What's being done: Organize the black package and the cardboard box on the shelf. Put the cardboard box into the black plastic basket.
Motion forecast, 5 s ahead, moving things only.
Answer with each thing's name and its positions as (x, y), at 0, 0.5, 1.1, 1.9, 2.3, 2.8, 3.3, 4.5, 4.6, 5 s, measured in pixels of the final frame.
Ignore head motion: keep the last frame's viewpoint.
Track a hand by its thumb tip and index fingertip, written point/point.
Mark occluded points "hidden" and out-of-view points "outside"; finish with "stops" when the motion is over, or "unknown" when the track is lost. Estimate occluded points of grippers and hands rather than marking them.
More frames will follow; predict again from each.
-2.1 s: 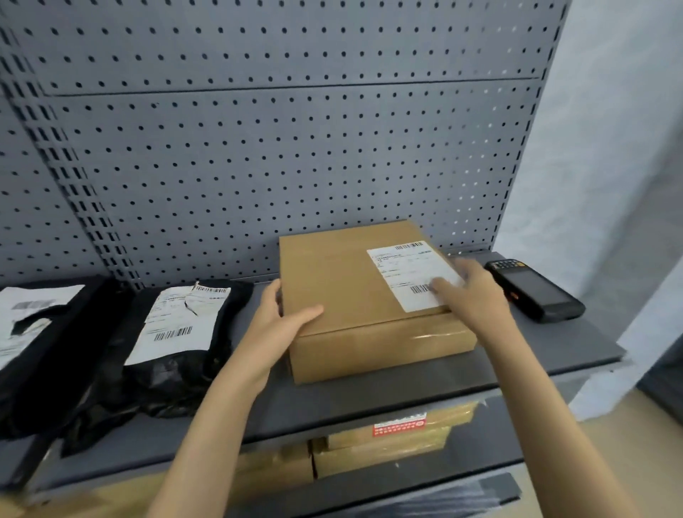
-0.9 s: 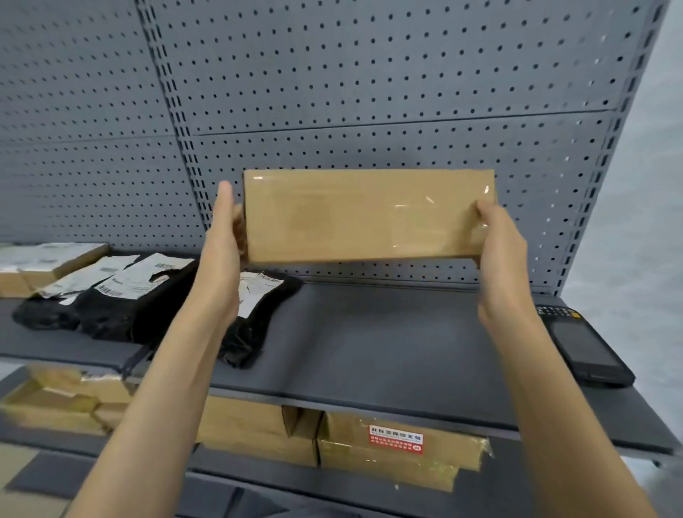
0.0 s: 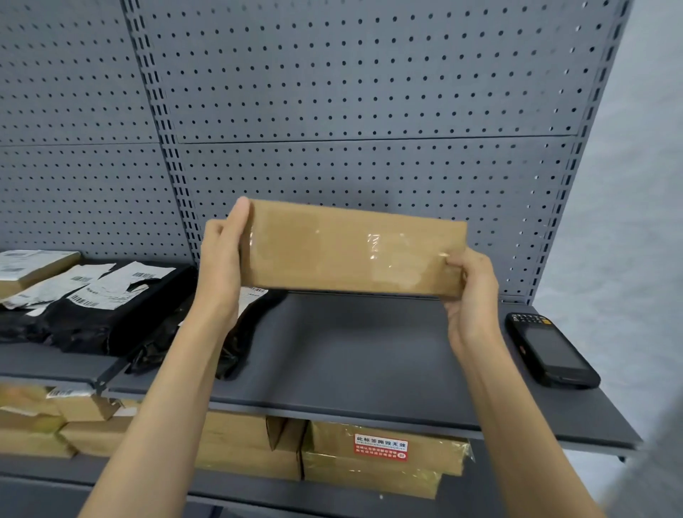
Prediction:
large cardboard box with shipping label: (354, 249) (330, 299) (333, 316) (222, 317) stops
taped cardboard box with handwritten label: (23, 399) (23, 399) (23, 399) (23, 399) (23, 399) (21, 408) (19, 416) outside outside outside
left hand: (247, 198)/(255, 223) (232, 308)/(251, 283) (245, 311)/(252, 277) outside outside unknown
right hand: (447, 258)/(447, 251) (405, 335)/(422, 275) (378, 356)/(402, 306) outside outside unknown

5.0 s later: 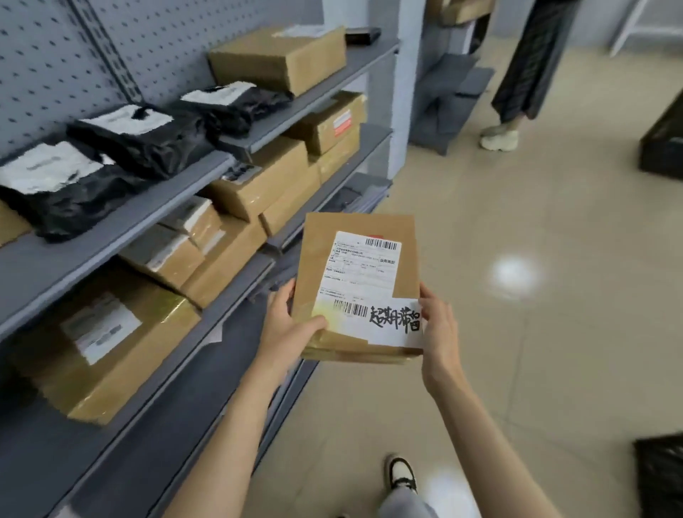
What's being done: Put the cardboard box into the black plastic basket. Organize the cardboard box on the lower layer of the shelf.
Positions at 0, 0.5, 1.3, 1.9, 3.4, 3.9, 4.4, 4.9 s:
taped cardboard box with handwritten label: (359, 285) outside outside outside outside outside outside hidden
left hand: (324, 320)/(303, 275) outside outside outside outside outside unknown
right hand: (417, 306)/(404, 282) outside outside outside outside outside unknown

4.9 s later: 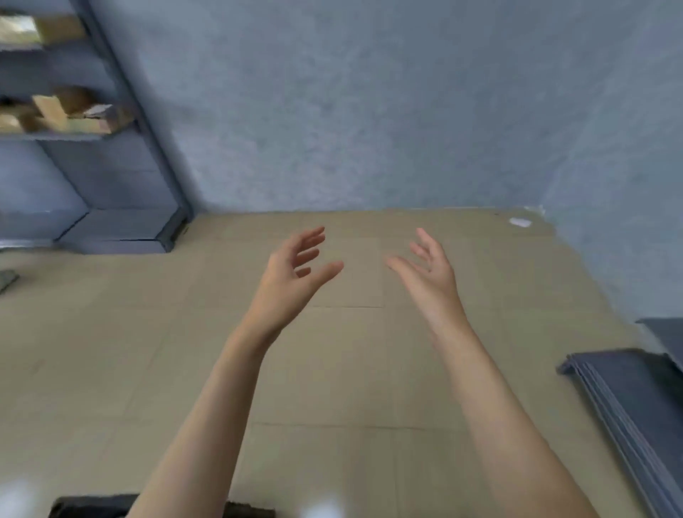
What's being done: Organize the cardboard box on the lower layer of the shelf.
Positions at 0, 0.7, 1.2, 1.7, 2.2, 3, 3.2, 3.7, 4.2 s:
left hand: (341, 261)/(327, 224) outside outside outside outside outside outside outside outside
right hand: (385, 258)/(413, 228) outside outside outside outside outside outside outside outside

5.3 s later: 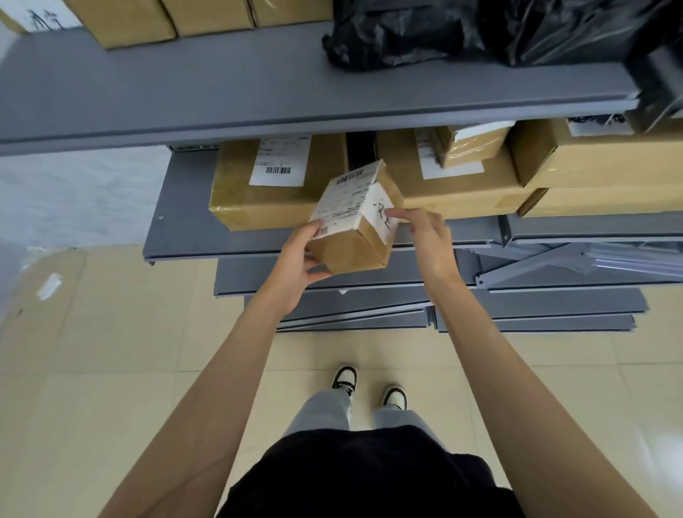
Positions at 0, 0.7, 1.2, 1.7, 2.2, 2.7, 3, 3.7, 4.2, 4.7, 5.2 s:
small box with white label and handwriting: (355, 219) (345, 220) (367, 209) (359, 170) (311, 168) stops
small taped box with white label: (470, 143) (470, 143) (470, 143) (470, 143) (470, 143) (440, 154) (457, 154) (445, 195) (465, 207) (447, 175) (381, 172)
left hand: (319, 221)/(325, 220) (307, 178)/(309, 176) (336, 212)/(337, 211) (337, 142)/(337, 160) (282, 152)/(288, 158) (354, 134)/(346, 123) (434, 130)/(436, 132) (417, 194)/(410, 193) (439, 201)/(438, 195) (422, 164)/(409, 158) (356, 155)/(357, 162)
right hand: (402, 210)/(380, 214) (382, 254)/(397, 208) (399, 211)/(405, 191) (384, 157)/(385, 157) (334, 154)/(325, 151) (455, 121)/(475, 115) (483, 135)/(484, 130) (482, 189)/(481, 196) (502, 207)/(481, 207) (474, 163)/(466, 163) (403, 160)/(403, 154)

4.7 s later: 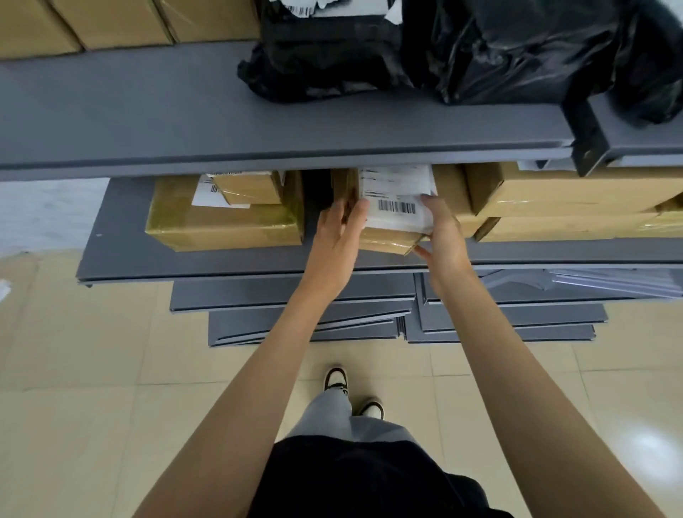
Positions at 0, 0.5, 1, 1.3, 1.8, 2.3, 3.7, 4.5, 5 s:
small taped box with white label: (393, 208) (328, 200) (347, 196) stops
flat brown box with shipping label: (448, 198) (448, 198) (448, 198) (385, 195) (420, 200) (411, 203) (393, 252) (392, 209) (383, 204)
left hand: (363, 199)/(355, 188) (301, 181)/(304, 186) (328, 188)/(327, 186) (356, 205)/(320, 196) (362, 206)/(337, 205) (361, 209)/(333, 204) (327, 250)/(320, 279) (361, 249)/(316, 213) (481, 197)/(445, 173)
right hand: (420, 197)/(416, 193) (351, 187)/(350, 183) (401, 190)/(402, 189) (424, 194)/(440, 184) (429, 209)/(453, 186) (431, 203)/(453, 183) (444, 263)/(467, 261) (446, 216)/(473, 214) (575, 235)/(577, 233)

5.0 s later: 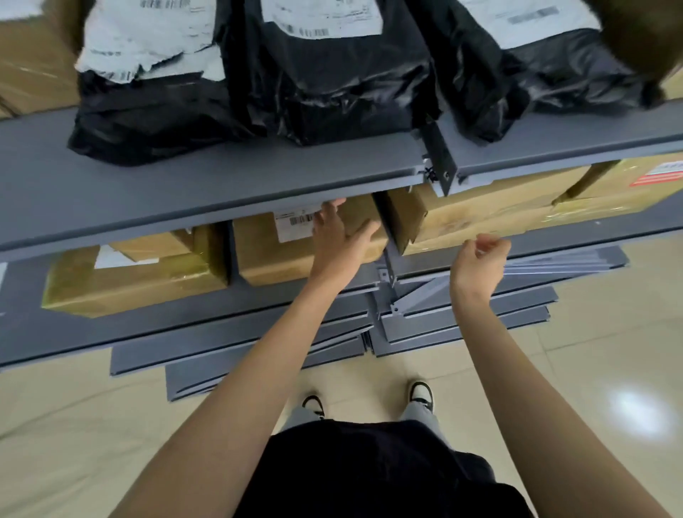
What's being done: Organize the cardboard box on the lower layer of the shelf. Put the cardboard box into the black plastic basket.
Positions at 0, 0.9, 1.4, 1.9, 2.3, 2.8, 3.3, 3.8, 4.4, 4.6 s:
wide cardboard box with handwritten sticker: (486, 206) (463, 206) (459, 216) (468, 228) (500, 264) outside outside hidden outside outside
left hand: (377, 219)/(345, 199) (448, 213)/(393, 191) (455, 251)/(393, 215) (457, 306)/(390, 252) (483, 358)/(430, 286) outside outside unknown
right hand: (475, 241)/(479, 237) (561, 171)/(576, 159) (567, 212)/(586, 195) (565, 282)/(592, 268) (604, 346)/(629, 343) outside unknown

